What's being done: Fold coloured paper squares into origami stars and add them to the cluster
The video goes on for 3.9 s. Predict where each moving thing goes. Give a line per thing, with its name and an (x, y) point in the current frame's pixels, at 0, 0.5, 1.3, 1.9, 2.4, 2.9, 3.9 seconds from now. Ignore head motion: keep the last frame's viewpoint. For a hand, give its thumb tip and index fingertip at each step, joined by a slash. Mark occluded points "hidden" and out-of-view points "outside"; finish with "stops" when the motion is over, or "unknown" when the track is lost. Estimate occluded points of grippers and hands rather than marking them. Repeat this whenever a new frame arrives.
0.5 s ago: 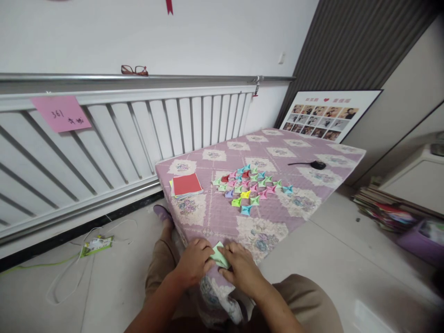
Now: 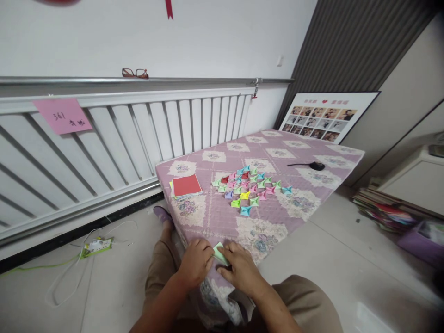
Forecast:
light green folded origami paper: (219, 253) (220, 251) (222, 260) stops
left hand: (212, 258)/(214, 257) (212, 254)/(214, 256) (213, 255)/(214, 259) (214, 253)/(214, 257) (214, 267)/(222, 257) (211, 280)/(222, 268) (211, 281)/(223, 271)
right hand: (221, 268)/(216, 249) (222, 259)/(217, 248) (225, 259)/(223, 264) (230, 257)/(228, 259) (232, 267)/(223, 259) (230, 262)/(225, 258) (224, 256)/(223, 259)

